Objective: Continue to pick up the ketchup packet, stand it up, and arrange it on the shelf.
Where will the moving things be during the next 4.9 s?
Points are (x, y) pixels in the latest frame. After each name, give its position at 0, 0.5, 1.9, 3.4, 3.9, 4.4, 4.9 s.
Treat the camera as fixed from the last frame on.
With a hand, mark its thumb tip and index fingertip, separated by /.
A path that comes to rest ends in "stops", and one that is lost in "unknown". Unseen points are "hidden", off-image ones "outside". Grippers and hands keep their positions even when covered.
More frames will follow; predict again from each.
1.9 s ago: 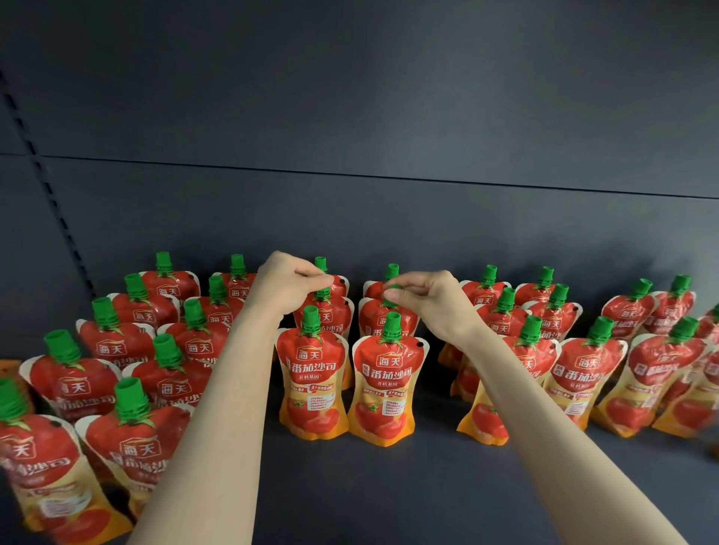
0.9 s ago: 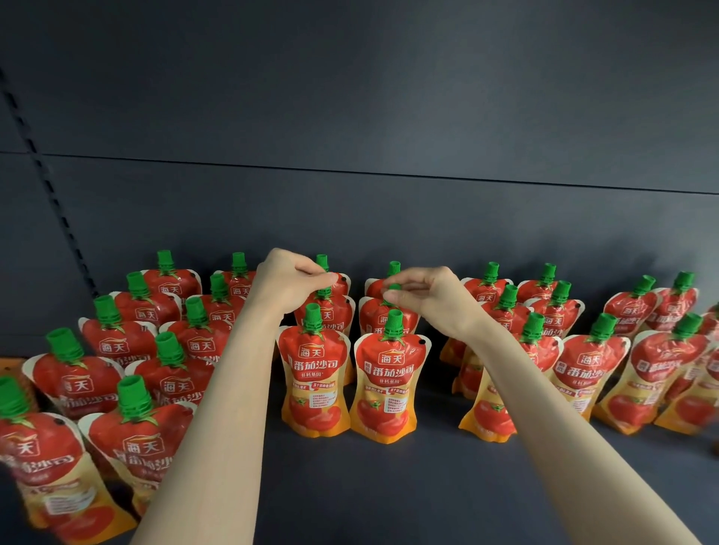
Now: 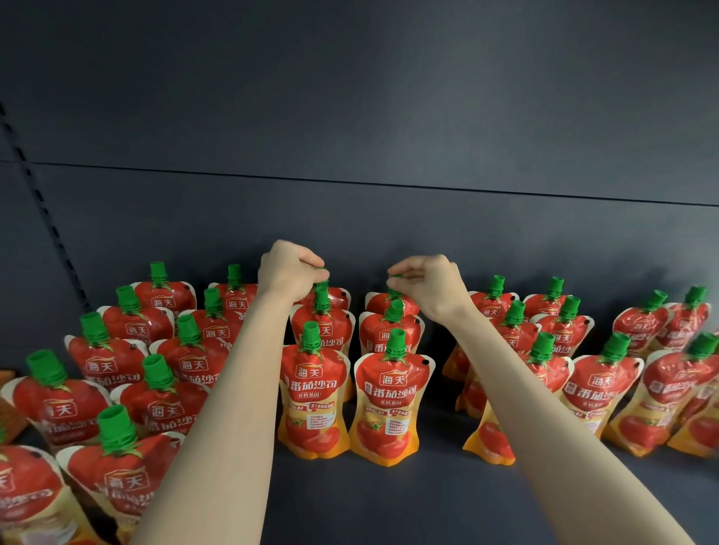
red ketchup pouch with green cap: (511, 407) (511, 407) (511, 407) (531, 404) (540, 420) (383, 480) (299, 465)
red ketchup pouch with green cap: (593, 391) (593, 391) (593, 391) (569, 399) (569, 410) (456, 448) (390, 436)
red ketchup pouch with green cap: (313, 399) (313, 399) (308, 387) (307, 368) stops
red ketchup pouch with green cap: (389, 406) (389, 406) (382, 396) (386, 370) stops
left hand: (328, 271)/(321, 261) (324, 294)/(303, 277) (320, 424)/(282, 394) (538, 425)/(503, 402) (537, 444)/(514, 416) (392, 508)/(373, 471) (317, 488)/(301, 446)
right hand: (391, 278)/(390, 268) (411, 313)/(407, 302) (379, 437)/(389, 409) (584, 431)/(596, 404) (566, 434)/(563, 414) (443, 486)/(448, 462) (362, 481)/(373, 446)

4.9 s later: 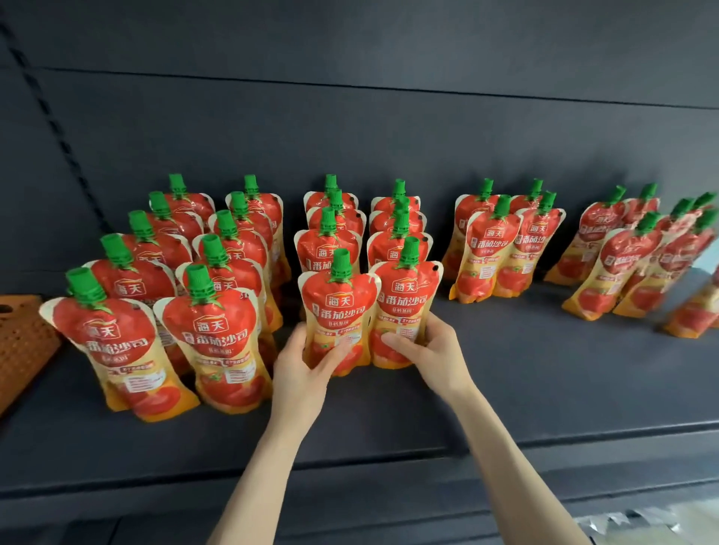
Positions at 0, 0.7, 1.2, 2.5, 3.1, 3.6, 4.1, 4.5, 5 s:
red ketchup pouch with green cap: (338, 318) (328, 307) (326, 306) (324, 304) (327, 285) stops
red ketchup pouch with green cap: (697, 311) (697, 311) (697, 311) (697, 311) (697, 311) (697, 311) (697, 311) (689, 293) (717, 343)
left hand: (350, 342)/(332, 315) (339, 339)/(302, 304) (336, 339)/(301, 302) (337, 346)/(289, 308) (496, 368)/(482, 351) (689, 375)/(689, 365) outside/(699, 280) outside/(711, 287) outside
right hand: (384, 337)/(389, 314) (388, 344)/(402, 318) (392, 343)/(405, 316) (403, 342)/(424, 313) (554, 359)/(548, 348) outside outside outside outside

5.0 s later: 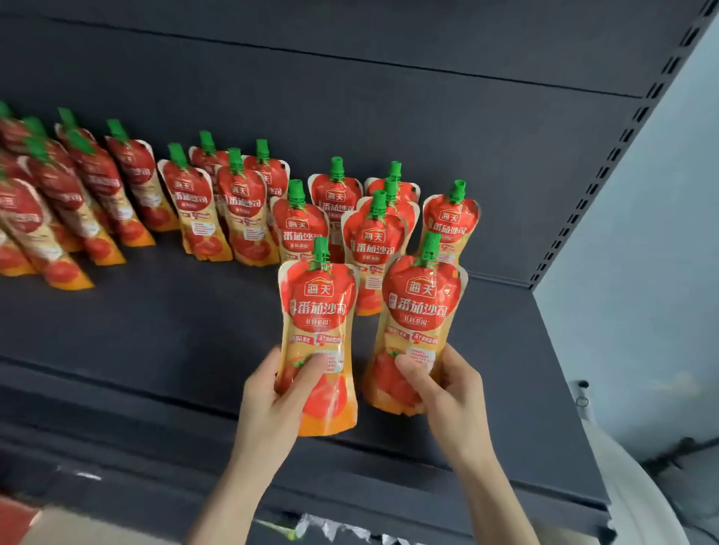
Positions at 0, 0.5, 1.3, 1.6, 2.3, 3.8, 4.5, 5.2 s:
red ketchup pouch with green cap: (318, 343) (5, 405) outside outside outside outside outside outside
red ketchup pouch with green cap: (415, 334) (122, 376) outside outside (3, 257) outside outside outside
left hand: (325, 360)/(323, 349) outside/(8, 409) outside outside outside outside outside (102, 285)/(113, 266)
right hand: (401, 357)/(400, 351) (102, 411)/(116, 389) outside outside outside/(16, 274) outside/(11, 269) outside/(22, 269) (153, 274)/(153, 268)

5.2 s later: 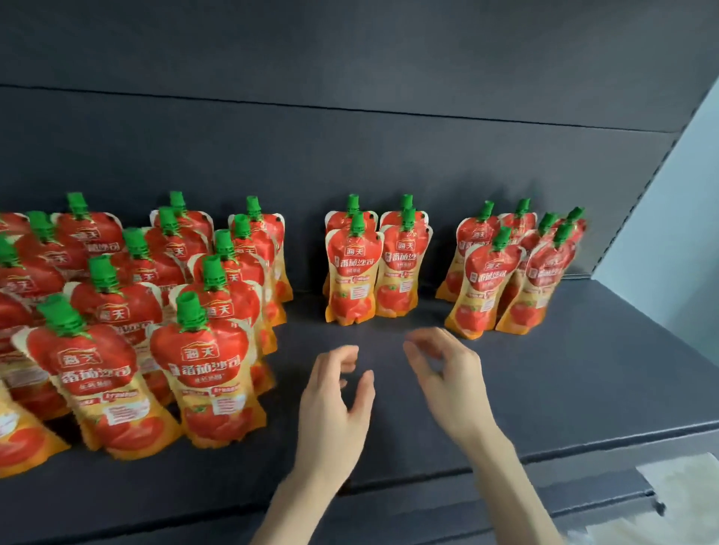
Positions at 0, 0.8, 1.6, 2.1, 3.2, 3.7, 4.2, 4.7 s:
red ketchup pouch with green cap: (353, 275) (352, 274) (334, 278) (332, 277) (340, 274) stops
red ketchup pouch with green cap: (349, 221) (349, 221) (349, 221) (349, 221) (349, 221) (353, 231) (339, 228) (337, 229)
red ketchup pouch with green cap: (404, 219) (404, 219) (404, 219) (404, 219) (404, 219) (401, 226) (386, 226) (386, 226)
left hand: (373, 370)/(362, 349) (362, 288)/(346, 276) (341, 292)/(331, 278) (339, 297)/(326, 276) (356, 231)/(342, 211) (363, 196)/(356, 190) (344, 196)/(340, 186) (340, 196)/(335, 186)
right hand: (407, 344)/(401, 339) (388, 284)/(409, 263) (392, 287)/(402, 270) (386, 298)/(397, 274) (425, 243)/(425, 227) (401, 198)/(402, 184) (390, 195)/(386, 190) (390, 194)/(385, 189)

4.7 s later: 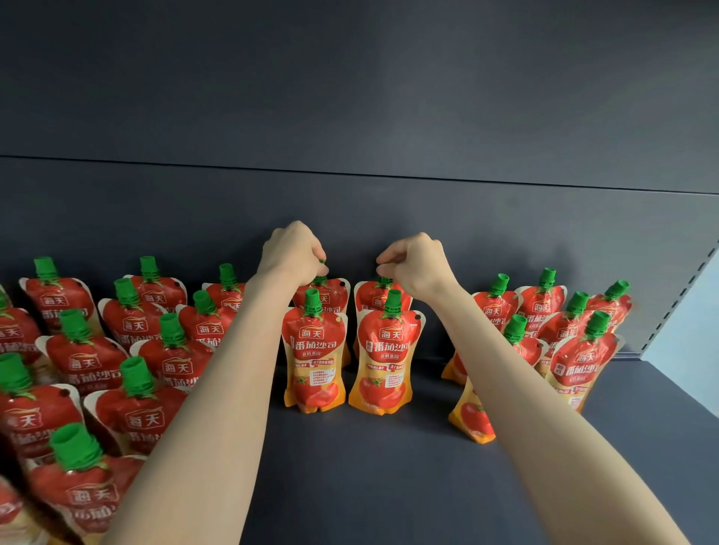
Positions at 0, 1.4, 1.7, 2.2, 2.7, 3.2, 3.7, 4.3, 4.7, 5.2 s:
red ketchup pouch with green cap: (485, 393) (485, 393) (485, 393) (485, 393) (485, 393) (485, 393) (518, 379) (506, 406) (369, 424) (312, 401)
red ketchup pouch with green cap: (577, 369) (577, 369) (577, 369) (577, 369) (577, 369) (577, 369) (577, 369) (568, 396) (450, 407) (394, 396)
red ketchup pouch with green cap: (313, 357) (314, 352) (313, 351) (315, 352) (312, 351) (312, 336) stops
red ketchup pouch with green cap: (384, 360) (386, 357) (386, 355) (386, 356) (384, 355) (387, 340) stops
left hand: (326, 264)/(322, 251) (332, 389)/(291, 364) (324, 389)/(295, 366) (329, 378)/(311, 359) (324, 379)/(306, 356) (349, 413)/(334, 389) (518, 405)/(474, 373) (493, 433)/(468, 408) (381, 450)/(358, 416) (333, 431)/(309, 395)
right hand: (384, 263)/(379, 256) (376, 399)/(401, 364) (375, 397)/(398, 365) (372, 397)/(394, 368) (371, 395)/(392, 366) (418, 431)/(422, 405) (574, 404)/(593, 382) (546, 428)/(548, 407) (434, 438)/(438, 413) (376, 428)/(392, 400)

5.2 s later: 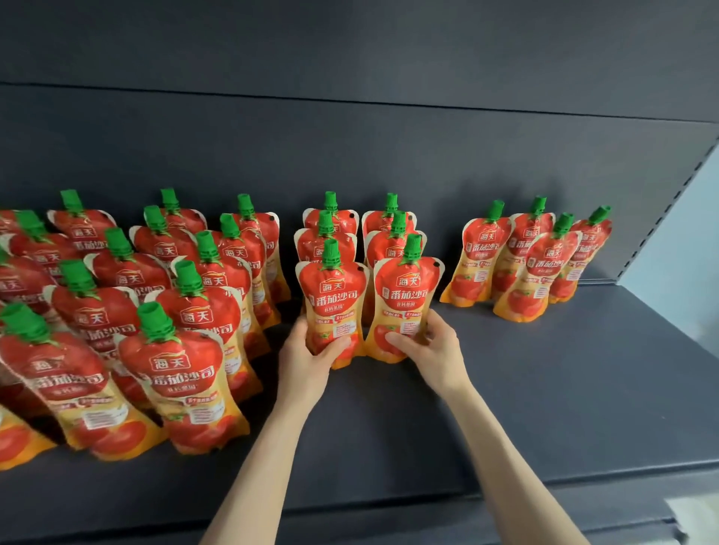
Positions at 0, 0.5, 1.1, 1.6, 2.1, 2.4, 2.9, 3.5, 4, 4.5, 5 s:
red ketchup pouch with green cap: (402, 306) (393, 303) (395, 304) (403, 291) stops
red ketchup pouch with green cap: (539, 275) (539, 275) (539, 275) (539, 275) (539, 275) (537, 270) (532, 271) (545, 303) (386, 387) (331, 359) (324, 341)
red ketchup pouch with green cap: (581, 256) (581, 256) (581, 256) (581, 256) (581, 256) (581, 256) (577, 256) (605, 290) (465, 376) (410, 358) (396, 342)
left hand: (350, 336)/(327, 310) (337, 335)/(308, 309) (337, 335)/(304, 311) (387, 369)/(378, 345) (549, 303)/(544, 284) (552, 282)/(520, 267) (548, 286)/(527, 273) (560, 321)/(538, 302) (406, 413)/(386, 382) (347, 378)/(330, 355) (343, 376)/(312, 343)
right hand: (387, 333)/(399, 312) (380, 339)/(394, 318) (381, 338)/(394, 316) (451, 348)/(450, 336) (592, 303)/(585, 300) (580, 283)/(579, 276) (561, 275)/(566, 267) (581, 312)/(585, 304) (451, 393)/(451, 379) (401, 373)/(410, 361) (380, 377)/(398, 344)

